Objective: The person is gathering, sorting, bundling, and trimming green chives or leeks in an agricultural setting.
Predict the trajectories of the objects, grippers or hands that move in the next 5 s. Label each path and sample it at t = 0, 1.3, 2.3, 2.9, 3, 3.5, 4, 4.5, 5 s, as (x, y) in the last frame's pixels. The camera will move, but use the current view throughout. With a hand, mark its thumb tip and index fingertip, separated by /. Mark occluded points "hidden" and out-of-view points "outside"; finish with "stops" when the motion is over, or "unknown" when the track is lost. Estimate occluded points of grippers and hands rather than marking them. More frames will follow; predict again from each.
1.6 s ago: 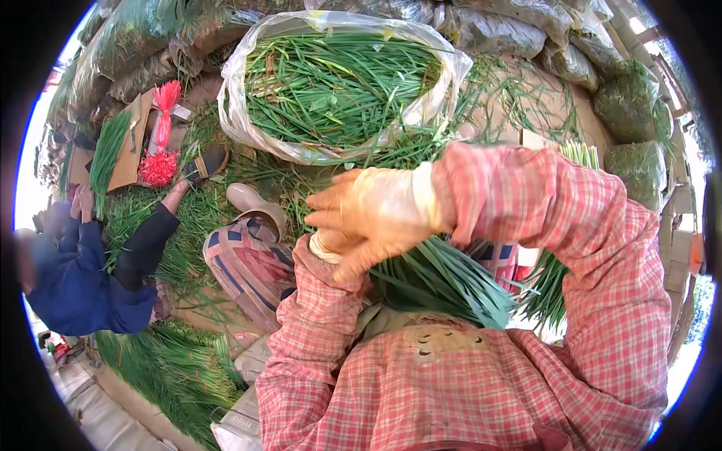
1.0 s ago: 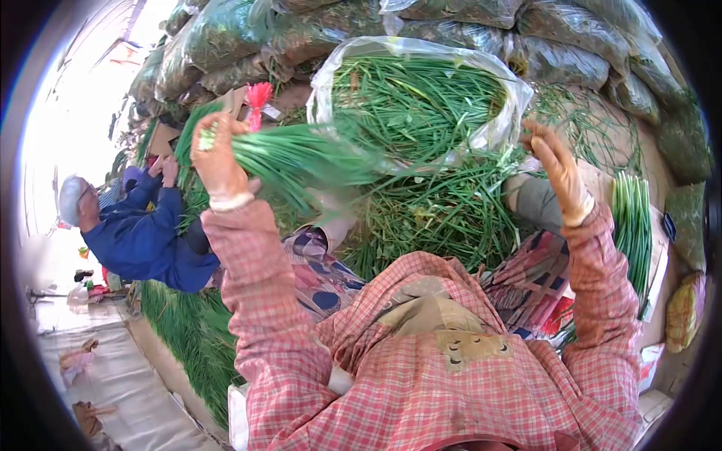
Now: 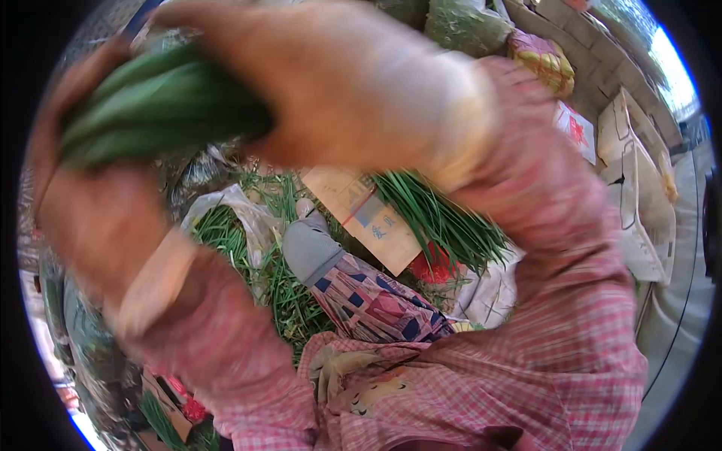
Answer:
bundle of cleaned green chives: (164, 107) (424, 149) (406, 164) (406, 164) (406, 164) (406, 164) (410, 179) (406, 184) (404, 183)
red tying string: hidden hidden (389, 139) (391, 152) (389, 155) (395, 137) (404, 128) stops
right hand: (253, 127)/(200, 39) (392, 159)/(395, 119) (409, 118)/(421, 122) (416, 122)/(425, 123) (421, 125)/(430, 125) (406, 124)/(411, 124) (403, 130)/(409, 134) stops

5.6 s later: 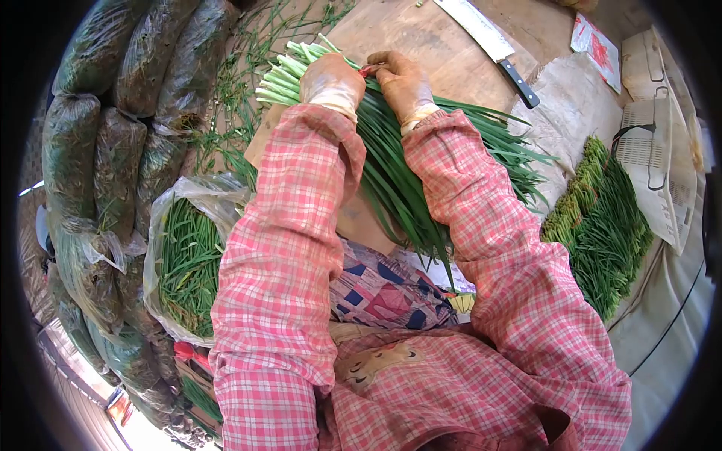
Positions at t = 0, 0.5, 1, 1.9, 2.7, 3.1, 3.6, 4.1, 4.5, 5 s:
bundle of cleaned green chives: (384, 135) (380, 136) (374, 143) (395, 138) (200, 76) (302, 55) (312, 61) (533, 34) (425, 136) (403, 142)
red tying string: (368, 70) (363, 69) hidden hidden (164, 248) (287, 249) hidden hidden hidden (334, 157)
left hand: (354, 79)/(342, 75) (357, 76)/(345, 76) (369, 92)/(360, 60) (426, 100)/(395, 92) (152, 224)/(123, 143) (263, 168)/(264, 104) (258, 212)/(273, 138) (518, 115)/(511, 14) (460, 108)/(434, 62) (316, 192)/(288, 132)
right hand: (373, 69)/(366, 60) (366, 71)/(368, 69) (353, 77)/(352, 71) (365, 150)/(342, 140) (141, 234)/(126, 125) (240, 213)/(225, 100) (301, 200)/(284, 127) (473, 110)/(470, 42) (445, 186)/(419, 179) (341, 165)/(342, 150)

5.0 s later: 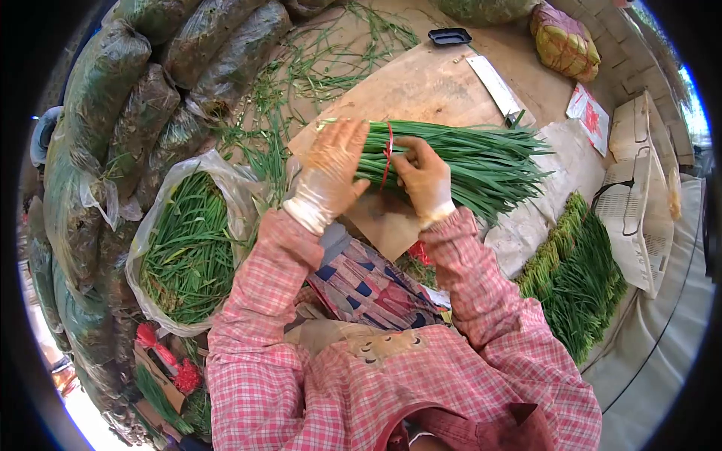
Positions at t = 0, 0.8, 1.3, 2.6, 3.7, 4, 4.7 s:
bundle of cleaned green chives: (434, 158) (416, 144) (423, 139) (422, 44) (365, 142) stops
cleaver with black handle: (495, 90) (495, 90) (495, 90) (495, 90) (510, 135) (480, 163) (453, 152)
red tying string: (388, 152) (381, 161) hidden (437, 89) (387, 122) (382, 123) (375, 127)
left hand: (366, 177)/(365, 121) (385, 162)/(375, 123) (382, 143)/(372, 118) (411, 0)/outside (433, 169)/(447, 113) (427, 166)/(433, 133) (428, 162)/(430, 139)
right hand: (393, 159)/(395, 149) (380, 189)/(381, 189) (381, 119)/(382, 120) (481, 160)/(510, 102) (507, 182)/(515, 171) (479, 216)/(486, 205) (456, 204)/(456, 201)

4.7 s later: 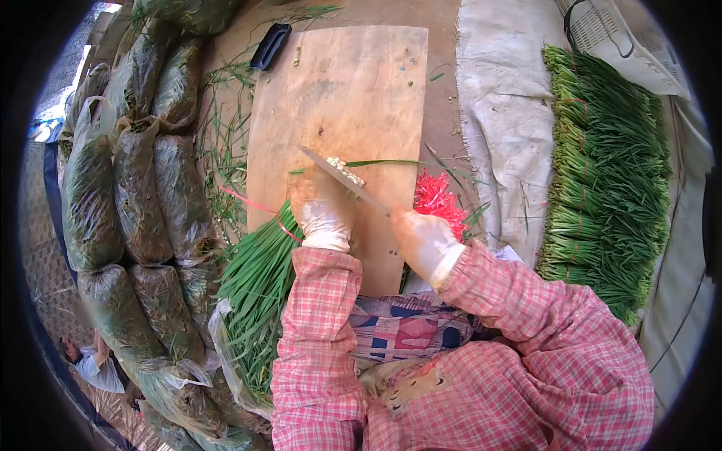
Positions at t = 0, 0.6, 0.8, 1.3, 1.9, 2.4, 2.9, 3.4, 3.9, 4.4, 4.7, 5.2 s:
bundle of cleaned green chives: (276, 242) (282, 235) (271, 245) (189, 342) (597, 447) (622, 346) (623, 334) hidden hidden hidden hidden hidden
cleaver with black handle: (350, 183) (361, 181) (332, 145) (349, 72) stops
red tying string: (276, 219) (279, 218) (275, 220) (348, 282) hidden (668, 339) (633, 342) hidden hidden hidden hidden hidden
red tying string: hidden hidden hidden hidden hidden hidden hidden hidden hidden (461, 193) (468, 304) (381, 168)
left hand: (351, 194)/(332, 172) (352, 198)/(325, 170) (348, 203)/(320, 173) (219, 359)/(159, 316) unknown
right hand: (401, 225)/(399, 220) (399, 216)/(398, 209) (364, 176)/(367, 173) (338, 199)/(314, 148) outside/(556, 434) (622, 355)/(628, 343) (625, 322)/(621, 334) (497, 210)/(496, 211) (412, 172)/(415, 165) (476, 179)/(476, 183) (561, 349)/(548, 339) (312, 117)/(314, 115)

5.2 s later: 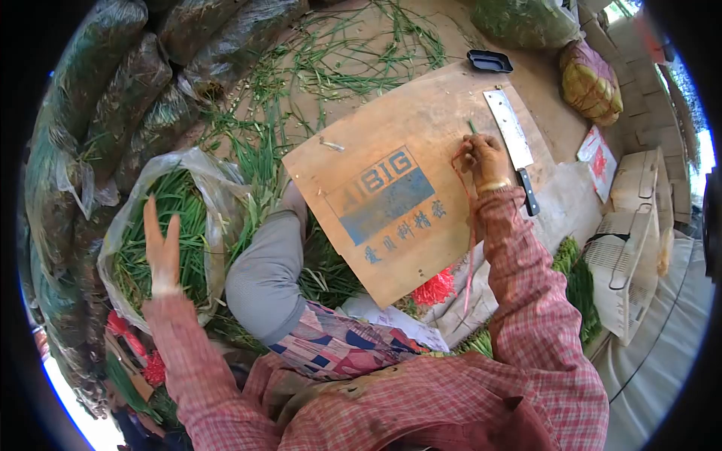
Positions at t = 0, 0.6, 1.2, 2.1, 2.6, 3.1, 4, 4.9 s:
red tying string: (469, 214) (324, 251) (383, 137) hidden hidden hidden hidden hidden
bunch of unsorted chives: hidden hidden hidden hidden hidden hidden (146, 307) (171, 331)
clear plastic bag of chives: (175, 237) (175, 237) (175, 237) (175, 237) (195, 236) (206, 228) (216, 175) (216, 175)
loose green chive leaf: (473, 129) (473, 129) (491, 145) hidden hidden hidden hidden hidden
left hand: (172, 218)/(152, 197) (284, 340)/(198, 214) (395, 183)/(397, 181) (162, 301)/(167, 284) (114, 306)/(116, 302) (107, 311)/(110, 303) (146, 327)/(150, 327) (174, 340)/(177, 334)
right hand: (472, 135)/(472, 135) (414, 177)/(400, 179) (496, 166)/(504, 162) (147, 270)/(132, 247) (137, 255)/(125, 235) (136, 262)/(124, 246) (163, 303)/(154, 307) (157, 354)/(147, 351)

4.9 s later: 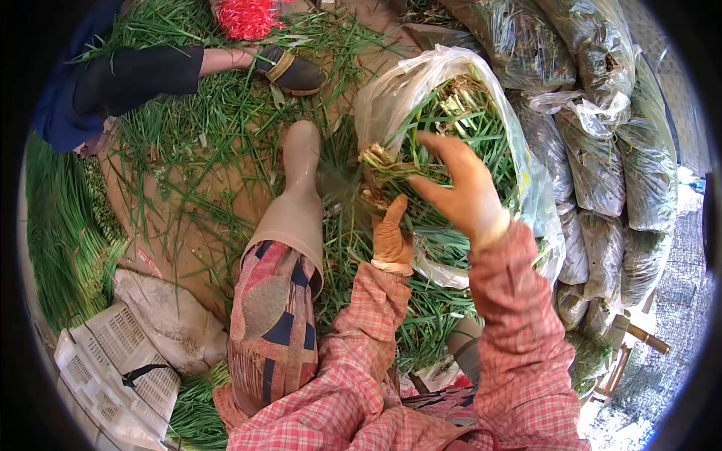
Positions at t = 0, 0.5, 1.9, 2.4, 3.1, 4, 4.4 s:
bunch of unsorted chives: (417, 197) (417, 210) (581, 436) (529, 390) (520, 388) (541, 448) (466, 441)
left hand: (402, 199)/(393, 186) (398, 192)/(389, 174) outside outside unknown
right hand: (418, 179)/(425, 141) (399, 180)/(396, 158) outside (459, 446)/(459, 424) (501, 417)/(492, 392) outside (435, 446)/(427, 429)

